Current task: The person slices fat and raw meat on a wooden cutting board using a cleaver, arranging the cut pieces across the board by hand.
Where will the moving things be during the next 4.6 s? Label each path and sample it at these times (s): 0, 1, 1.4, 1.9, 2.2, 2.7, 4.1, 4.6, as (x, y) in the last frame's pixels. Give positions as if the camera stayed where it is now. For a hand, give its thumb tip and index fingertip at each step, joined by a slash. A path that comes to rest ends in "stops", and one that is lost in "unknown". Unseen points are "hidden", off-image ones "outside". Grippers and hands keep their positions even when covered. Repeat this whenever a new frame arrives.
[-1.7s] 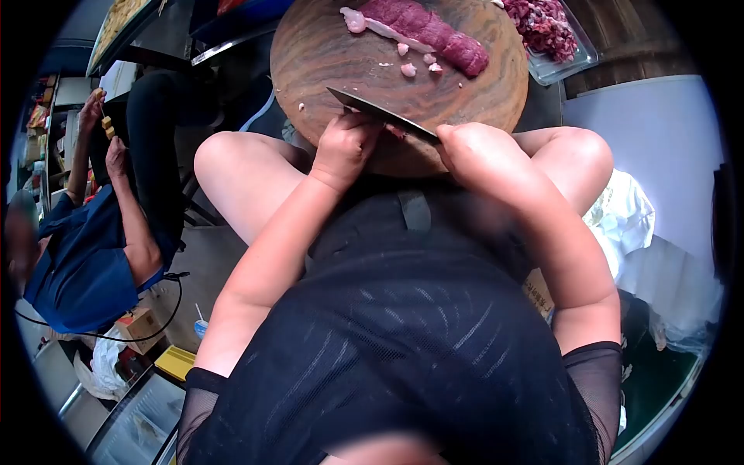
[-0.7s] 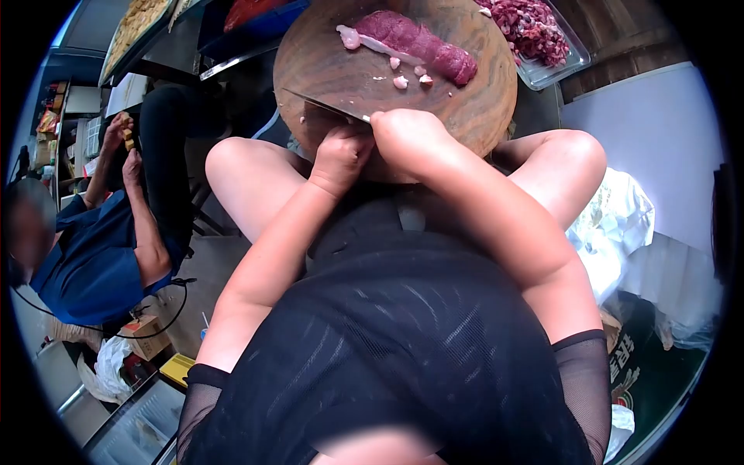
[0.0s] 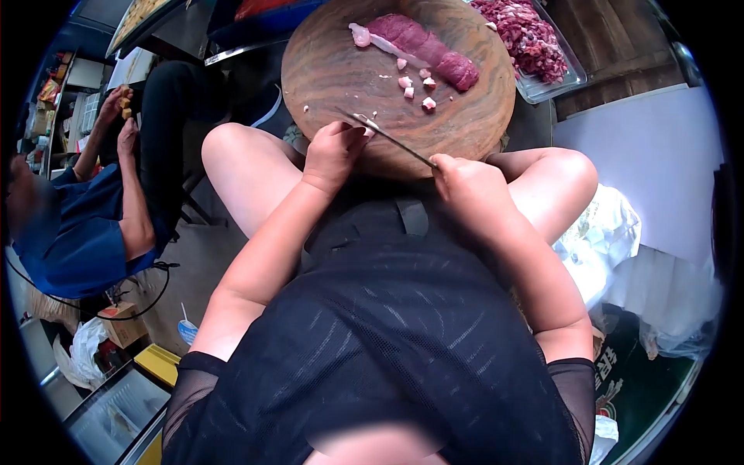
metal cleaver: (389, 138) (376, 133) (340, 124) (446, 75) (404, 131) (432, 103) (399, 111) (354, 104)
strip of white fat: (360, 35) (360, 35) (360, 35) (360, 35) (360, 39) (362, 67) (364, 124) (355, 120)
left hand: (365, 139)/(364, 129) (357, 151)/(347, 131) (363, 141)/(362, 128) (384, 90)/(402, 80) (353, 36)/(356, 20) (360, 67)/(361, 63) (347, 136)/(349, 127) (371, 123)/(376, 108)
right hand: (441, 172)/(444, 171) (432, 165)/(431, 162) (391, 149)/(392, 153) (472, 123)/(471, 123) (455, 165)/(457, 165) (463, 142)/(468, 147) (446, 152)/(447, 148) (406, 138)/(406, 140)

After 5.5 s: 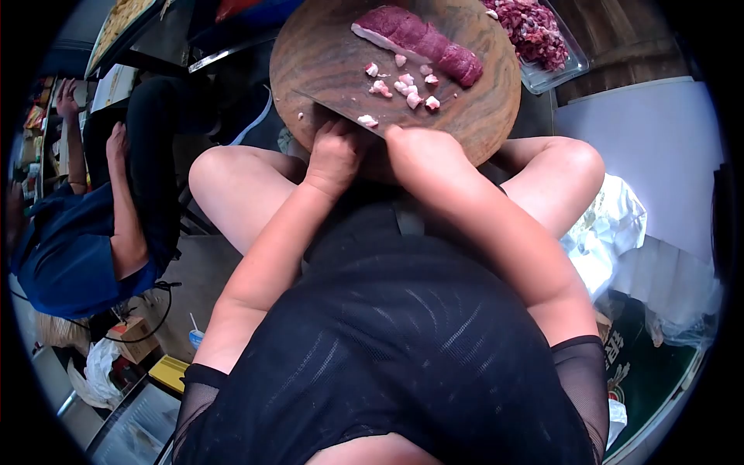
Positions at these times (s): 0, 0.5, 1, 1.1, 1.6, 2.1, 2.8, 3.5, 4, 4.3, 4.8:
metal cleaver: (343, 115) (381, 147) (312, 100) (332, 81) (357, 151) (387, 50) (474, 2) (476, 13) (478, 19) (473, 13) (468, 10)
strip of white fat: (355, 133) (362, 136) (354, 144) (354, 145) (342, 143) (381, 113) hidden hidden hidden hidden hidden
bunch of diced fat pieces: (408, 87) (408, 87) (408, 87) (408, 87) (408, 87) (408, 87) (408, 87) (399, 96) (400, 116) (390, 109) outside
left hand: (365, 139)/(370, 128) (352, 149)/(354, 132) (360, 149)/(359, 136) (349, 152)/(342, 137) (351, 156)/(353, 140) (375, 116)/(378, 104) (398, 42)/(372, 53) (391, 77)/(381, 81) (404, 117)/(396, 111) (400, 116)/(396, 107) outside
right hand: (401, 148)/(402, 148) (436, 179)/(437, 177) (365, 126)/(367, 122) (376, 119)/(383, 114) (413, 184)/(412, 182) (447, 90)/(440, 73) (509, 48)/(500, 38) (503, 51)/(497, 44) (505, 55)/(500, 52) (502, 52)/(498, 49) (502, 47)/(495, 44)

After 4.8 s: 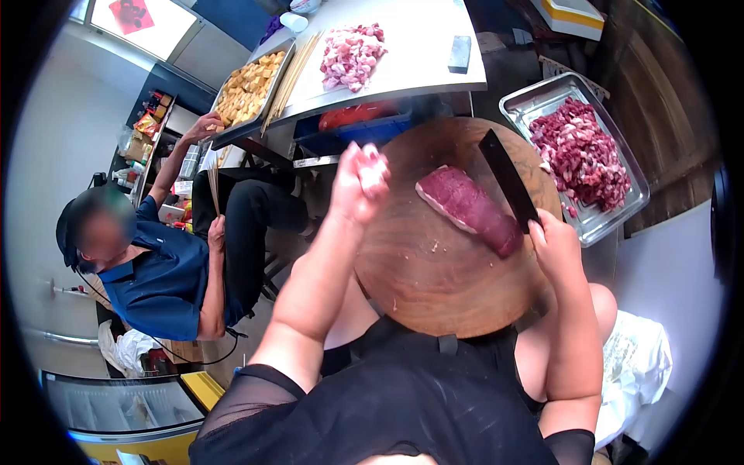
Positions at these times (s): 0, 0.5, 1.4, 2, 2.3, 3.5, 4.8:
metal cleaver: (509, 180) (504, 178) (549, 162) (610, 157) (609, 165) (542, 153) (462, 217)
slab of raw red meat: (470, 209) (470, 209) (470, 209) (470, 209) (470, 209) (398, 125) (437, 258)
bunch of diced fat pieces: (372, 172) (331, 40) hidden hidden hidden hidden hidden
left hand: (352, 144)/(368, 153) (323, 19)/(336, 29) (540, 171)/(549, 160) (592, 112)/(586, 112) (583, 135)/(582, 125) (386, 124)/(403, 96) (459, 228)/(463, 206)
right hand: (534, 222)/(532, 215) (532, 219)/(529, 210) (565, 217)/(569, 201) (600, 212)/(615, 196) (604, 210)/(612, 195) (556, 205)/(554, 193) (502, 259)/(501, 249)

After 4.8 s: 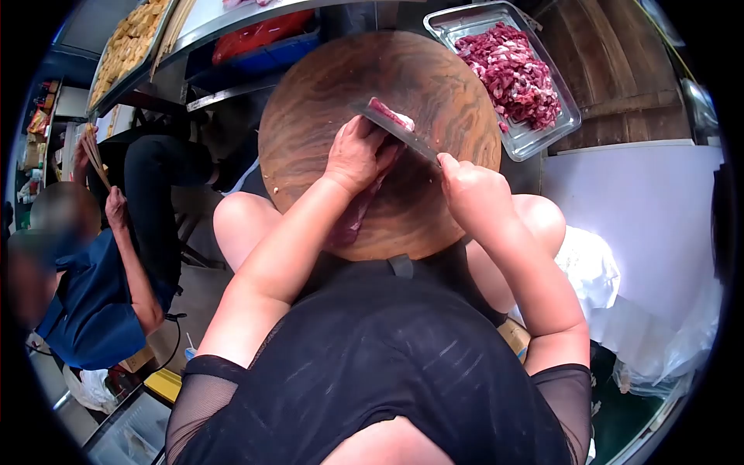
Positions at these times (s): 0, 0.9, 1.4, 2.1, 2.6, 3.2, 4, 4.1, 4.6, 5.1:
metal cleaver: (401, 134) (351, 59) (384, 111) (406, 134) (338, 103) (409, 130) (425, 125) (413, 142) (397, 138) (321, 102)
left hand: (394, 146)/(398, 122) (400, 146)/(400, 127) (397, 151)/(397, 132) (393, 157)/(397, 134) (385, 146)/(384, 126) (388, 152)/(390, 132) (384, 158)/(385, 137) (389, 157)/(388, 138) (387, 151)/(391, 132) (380, 148)/(380, 129)
right hand: (451, 176)/(448, 165) (399, 95)/(404, 92) (436, 150)/(437, 150) (461, 176)/(460, 173) (395, 131)/(397, 132) (456, 159)/(456, 155) (467, 165)/(471, 165) (460, 179)/(462, 176) (454, 170)/(455, 172) (382, 126)/(382, 126)

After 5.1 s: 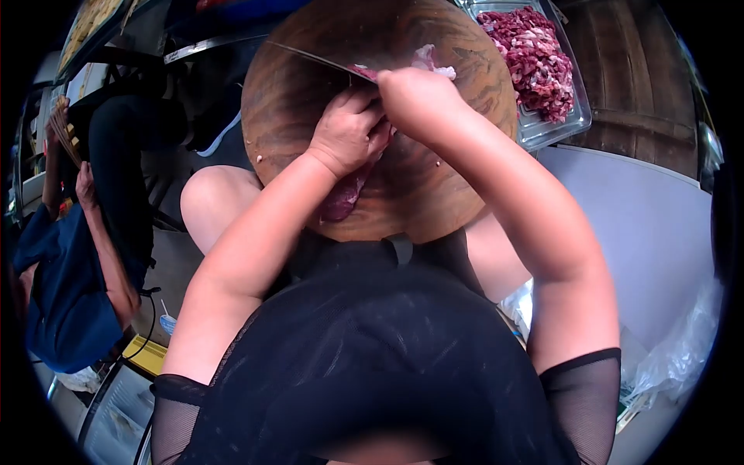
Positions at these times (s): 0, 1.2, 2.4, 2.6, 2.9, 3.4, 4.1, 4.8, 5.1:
metal cleaver: (325, 62) (394, 94) (334, 79) (326, 42) (405, 93) (368, 51) (401, 134) (373, 26) (404, 126)
slab of raw red meat: (362, 166) (362, 179) (354, 176) (363, 176) (365, 168) (366, 176) (361, 179) stops
left hand: (390, 124)/(394, 103) (387, 141)/(393, 112) (380, 138)/(387, 114) (386, 144)/(394, 122) (384, 142)/(391, 121) (392, 158)/(404, 135) (387, 151)/(398, 125) (377, 154)/(383, 130) (375, 154)/(380, 131)
right hand: (396, 100)/(395, 98) (452, 136)/(453, 136) (398, 118)/(399, 113) (380, 76)/(385, 72) (457, 140)/(463, 140) (418, 94)/(422, 91) (462, 182)/(461, 179) (397, 74)/(409, 72) (455, 163)/(460, 163)

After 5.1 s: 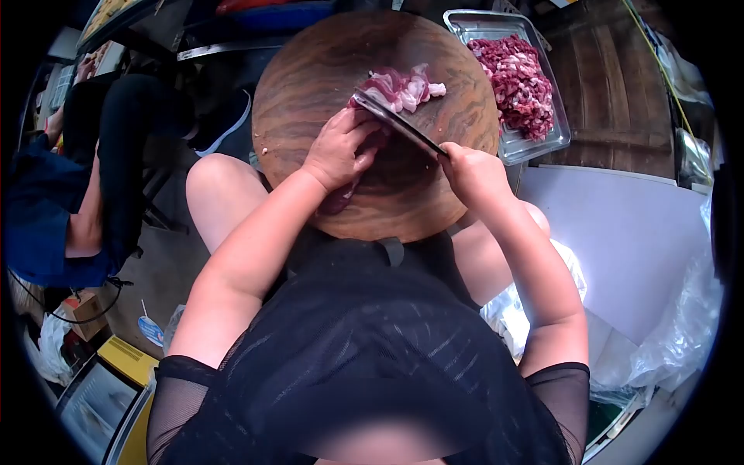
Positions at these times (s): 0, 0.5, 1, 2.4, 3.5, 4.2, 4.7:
metal cleaver: (400, 123) (335, 84) (401, 150) (393, 113) (392, 140) (332, 100) (385, 102)
slab of raw red meat: (355, 172) (363, 169) (369, 142) (365, 143) (367, 151) (354, 162) (362, 141)
right hand: (443, 157)/(447, 158) (391, 123)/(390, 122) (448, 183)/(448, 180) (437, 152)/(446, 154) (446, 187)/(445, 181) (379, 133)/(380, 132) (430, 145)/(436, 146)

